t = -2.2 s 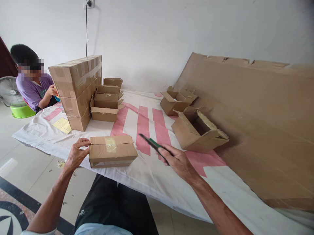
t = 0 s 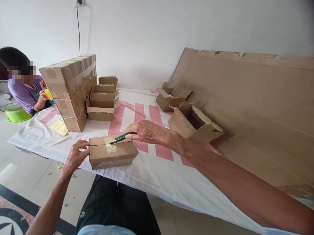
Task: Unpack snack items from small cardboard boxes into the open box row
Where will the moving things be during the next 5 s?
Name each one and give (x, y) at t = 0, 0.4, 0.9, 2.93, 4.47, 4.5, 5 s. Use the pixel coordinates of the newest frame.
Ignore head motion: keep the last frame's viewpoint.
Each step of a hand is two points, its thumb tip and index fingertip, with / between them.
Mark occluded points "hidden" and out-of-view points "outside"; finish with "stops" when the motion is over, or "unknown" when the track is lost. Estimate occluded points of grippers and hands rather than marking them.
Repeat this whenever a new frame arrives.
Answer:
small brown cardboard box: (113, 153) (114, 151) (117, 151) (117, 147) (116, 152) stops
green utility knife: (126, 135) (151, 127) (157, 153) (167, 159) stops
left hand: (92, 148)/(93, 145) (93, 147)/(95, 145) (95, 150)/(98, 143) (102, 145)/(91, 127) (96, 151)/(92, 140) (97, 152)/(93, 140) (103, 159)/(98, 134)

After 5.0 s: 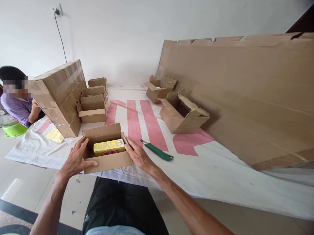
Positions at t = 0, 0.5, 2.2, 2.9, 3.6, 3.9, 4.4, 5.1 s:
small brown cardboard box: (106, 152) (103, 154) (93, 163) (101, 153) (103, 156) stops
yellow snack box: (109, 148) (109, 148) (112, 152) (105, 145) (102, 137) (93, 122) (94, 115) (95, 117)
left hand: (97, 162)/(90, 138) (100, 163)/(93, 138) (105, 167)/(99, 143) (99, 161)/(91, 139) (95, 146)/(92, 135) (87, 134)/(85, 126) (90, 125)/(87, 119) (92, 129)/(90, 119)

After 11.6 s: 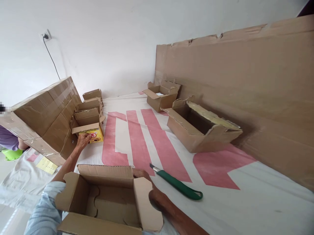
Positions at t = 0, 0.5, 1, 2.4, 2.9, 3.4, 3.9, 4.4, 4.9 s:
small brown cardboard box: hidden hidden (106, 196) (125, 182) (125, 189) (124, 191) (135, 182) (135, 190) (135, 191)

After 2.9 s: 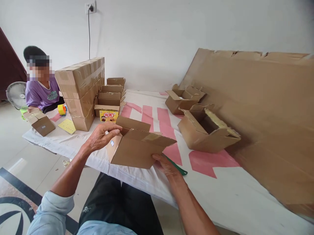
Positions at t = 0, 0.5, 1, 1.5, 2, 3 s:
small brown cardboard box: (137, 145) (136, 146) (140, 149) stops
left hand: (121, 130)/(124, 131) (115, 134)/(118, 130) (112, 146)/(113, 140) (116, 150)/(120, 142) (121, 154)/(120, 147) (118, 150)/(119, 148)
right hand: (150, 154)/(146, 148) (149, 157)/(146, 148) (156, 161)/(155, 150) (157, 163)/(157, 153) stops

